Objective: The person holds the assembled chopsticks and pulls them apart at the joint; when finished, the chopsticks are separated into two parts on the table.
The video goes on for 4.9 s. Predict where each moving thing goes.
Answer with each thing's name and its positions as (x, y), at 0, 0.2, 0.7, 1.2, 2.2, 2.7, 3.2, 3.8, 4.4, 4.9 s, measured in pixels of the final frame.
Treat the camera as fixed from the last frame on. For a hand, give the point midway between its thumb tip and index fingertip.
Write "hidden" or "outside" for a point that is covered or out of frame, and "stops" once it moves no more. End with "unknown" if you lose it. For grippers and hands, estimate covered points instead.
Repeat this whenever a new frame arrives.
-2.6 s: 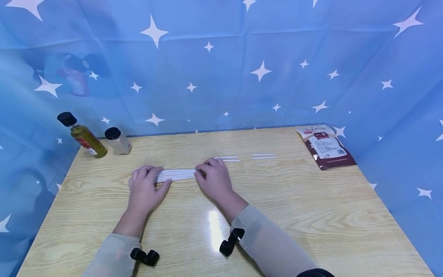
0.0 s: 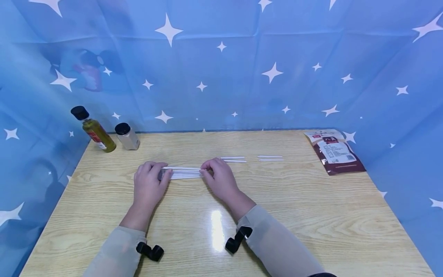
white chopstick handle half: (171, 168) (171, 169) (171, 168) (171, 169) (175, 171) (179, 171) (190, 171) (206, 166) (225, 167) (236, 166)
white chopstick tip half: (195, 168) (195, 171) (195, 169) (195, 169) (200, 171) (205, 171) (215, 171) (231, 167) (249, 166) (260, 167)
left hand: (174, 168) (175, 169) (174, 169) (175, 170) (182, 173) (187, 172) (197, 172) (212, 168) (231, 168) (239, 167)
right hand: (206, 170) (206, 171) (205, 171) (206, 171) (214, 172) (218, 173) (228, 173) (243, 170) (262, 169) (273, 169)

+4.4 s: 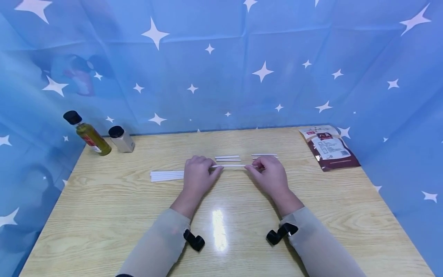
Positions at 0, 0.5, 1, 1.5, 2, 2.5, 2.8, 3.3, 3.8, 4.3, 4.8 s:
white chopstick handle half: (218, 166) (229, 166) (232, 168) (232, 167) (230, 166) (231, 165) (230, 162) stops
white chopstick tip half: (242, 165) (253, 165) (257, 168) (257, 168) (260, 164) (262, 161) (265, 160) stops
left hand: (224, 167) (233, 166) (237, 169) (238, 169) (233, 166) (234, 165) (233, 162) (231, 160) (230, 158) stops
right hand: (255, 167) (267, 168) (267, 170) (266, 169) (271, 165) (272, 162) (274, 160) (275, 159) stops

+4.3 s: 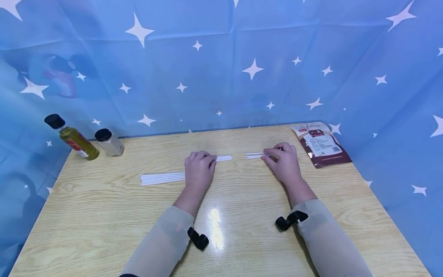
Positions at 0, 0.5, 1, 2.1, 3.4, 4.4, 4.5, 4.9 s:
left hand: (221, 159) (221, 159) (222, 159) (218, 164) (186, 171) (169, 175) stops
right hand: (269, 155) (269, 154) (270, 151) (258, 157) (203, 169) (196, 173) stops

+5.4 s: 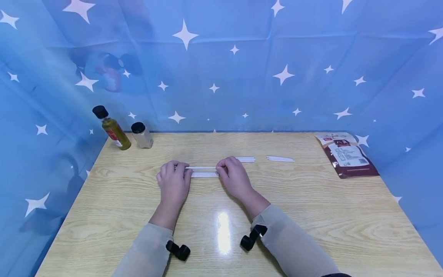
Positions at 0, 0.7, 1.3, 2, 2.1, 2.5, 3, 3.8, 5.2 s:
white chopstick handle half: (186, 167) (187, 169) (188, 169) (194, 170) (196, 170) (202, 170) (206, 171) (223, 170) (247, 170)
white chopstick tip half: (210, 168) (210, 169) (211, 169) (218, 171) (220, 171) (225, 171) (229, 171) (246, 171) (268, 172)
left hand: (194, 168) (198, 170) (200, 170) (205, 171) (207, 171) (212, 171) (215, 171) (231, 171) (256, 171)
right hand: (223, 168) (219, 169) (220, 170) (226, 172) (228, 172) (233, 173) (237, 172) (253, 173) (274, 172)

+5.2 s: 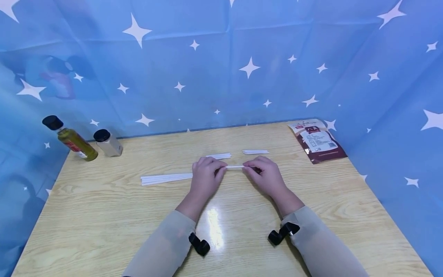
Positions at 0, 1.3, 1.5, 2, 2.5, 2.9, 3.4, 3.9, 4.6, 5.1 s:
white chopstick handle half: (221, 168) (218, 167) (218, 166) (219, 160) stops
white chopstick tip half: (244, 167) (245, 160) (249, 157) (255, 155) stops
right hand: (249, 167) (254, 159) (257, 157) (262, 154) stops

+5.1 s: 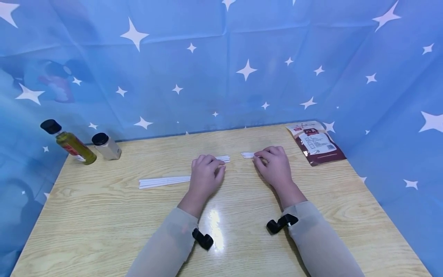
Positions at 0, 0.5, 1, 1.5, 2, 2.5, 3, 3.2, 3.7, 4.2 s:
left hand: (230, 165) (225, 166) (216, 168) (196, 169) (166, 170) (166, 171) (169, 175) stops
right hand: (260, 156) (251, 158) (235, 162) (217, 166) (201, 169) (191, 172) (189, 176) stops

